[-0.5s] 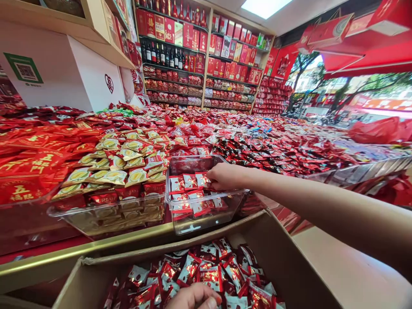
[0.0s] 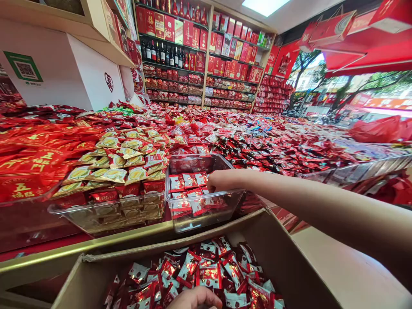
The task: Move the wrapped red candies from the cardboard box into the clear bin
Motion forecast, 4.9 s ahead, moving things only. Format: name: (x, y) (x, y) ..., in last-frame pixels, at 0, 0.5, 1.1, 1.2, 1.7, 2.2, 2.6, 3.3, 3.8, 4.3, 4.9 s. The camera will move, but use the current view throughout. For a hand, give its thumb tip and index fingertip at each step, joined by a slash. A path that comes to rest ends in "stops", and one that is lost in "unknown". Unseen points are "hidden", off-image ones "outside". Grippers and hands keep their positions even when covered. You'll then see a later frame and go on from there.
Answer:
red and white wrapped candy: hidden hidden hidden hidden hidden (203, 266) (214, 261) (214, 268) (206, 264) (212, 272) (208, 185)
right hand: (217, 195)/(213, 198) (197, 196)/(198, 197) (218, 238)/(212, 233) (225, 282)/(219, 276) (227, 291)/(215, 289) (213, 275)/(208, 257) (223, 250)/(219, 262) (223, 248)/(228, 257) (220, 267)/(224, 273) (237, 288)/(220, 280) (210, 188)/(212, 188)

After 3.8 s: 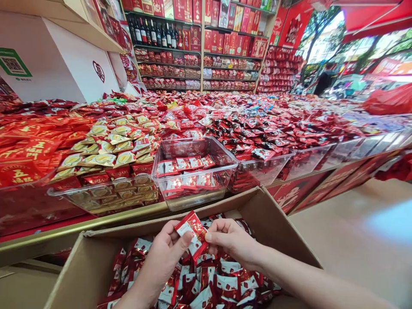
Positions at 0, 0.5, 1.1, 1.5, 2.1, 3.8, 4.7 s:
red and white wrapped candy: (192, 235) (191, 239) (196, 167) (196, 160) hidden hidden hidden
left hand: (193, 232)/(190, 232) (173, 224)/(189, 219) (183, 228)/(193, 236) (191, 235)/(198, 245) (195, 241)/(198, 255) (193, 298)/(197, 287) (203, 237)/(204, 229)
right hand: (205, 237)/(210, 243) (211, 252)/(197, 246) (198, 170)/(201, 169) (199, 161)/(201, 158) (218, 180)/(215, 172) (223, 279)/(218, 279) (208, 214)/(209, 226)

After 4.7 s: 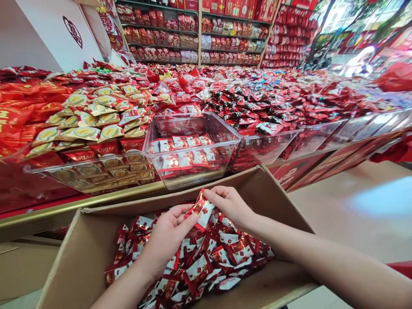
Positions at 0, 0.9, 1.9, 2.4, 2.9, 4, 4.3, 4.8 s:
red and white wrapped candy: (202, 210) (195, 209) (204, 136) hidden hidden hidden hidden hidden
left hand: (200, 214)/(201, 207) (193, 212)/(193, 201) (198, 264)/(207, 257) unknown
right hand: (205, 192)/(207, 204) (203, 206)/(203, 206) (218, 144)/(211, 143) (187, 152)/(187, 147) (196, 147)/(193, 146) (202, 198)/(202, 204) (199, 198)/(202, 206) (213, 98)/(203, 101)

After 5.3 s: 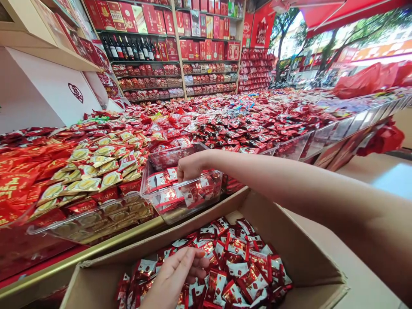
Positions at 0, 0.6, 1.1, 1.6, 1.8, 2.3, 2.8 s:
red and white wrapped candy: (187, 194) (199, 199) stops
red and white wrapped candy: hidden hidden hidden hidden hidden (188, 261) (199, 258)
left hand: (196, 248)/(206, 255) (201, 255)/(210, 261) (202, 265)/(207, 268) (175, 290)/(173, 291) (179, 296)/(174, 288) (185, 255)/(183, 252) (190, 245)/(187, 238)
right hand: (183, 198)/(184, 191) (187, 197)/(197, 192) (187, 198)/(199, 191) (188, 199)/(197, 191) (188, 197)/(197, 190) (172, 165)/(177, 166) (200, 228)/(216, 243)

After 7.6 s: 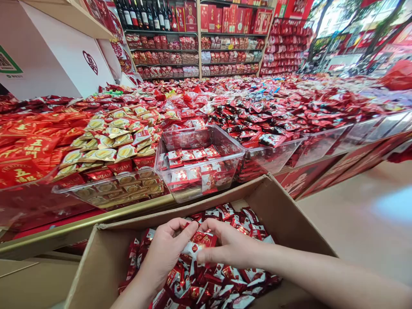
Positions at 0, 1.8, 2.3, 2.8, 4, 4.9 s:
red and white wrapped candy: (199, 245) (201, 151) hidden hidden hidden hidden
right hand: (200, 261)/(199, 239) (192, 143)/(194, 142) (202, 147)/(202, 149) (195, 146)/(194, 147) (212, 215)/(216, 227) (212, 218)/(213, 220)

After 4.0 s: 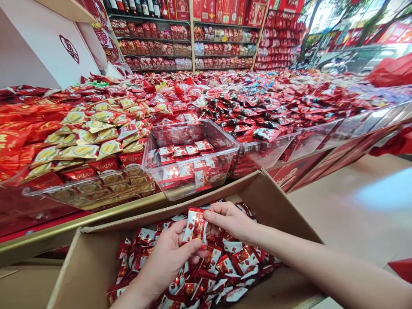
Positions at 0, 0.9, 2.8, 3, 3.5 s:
red and white wrapped candy: (196, 227) (197, 225) (207, 136) (204, 142) hidden
left hand: (205, 238)/(204, 222) (199, 229)/(191, 209) (206, 160)/(208, 162) (208, 159)/(208, 171) (208, 163)/(213, 170)
right hand: (205, 213)/(209, 225) (206, 216)/(206, 218) (217, 126)/(213, 125) (221, 142)/(214, 145) (207, 150)/(207, 151)

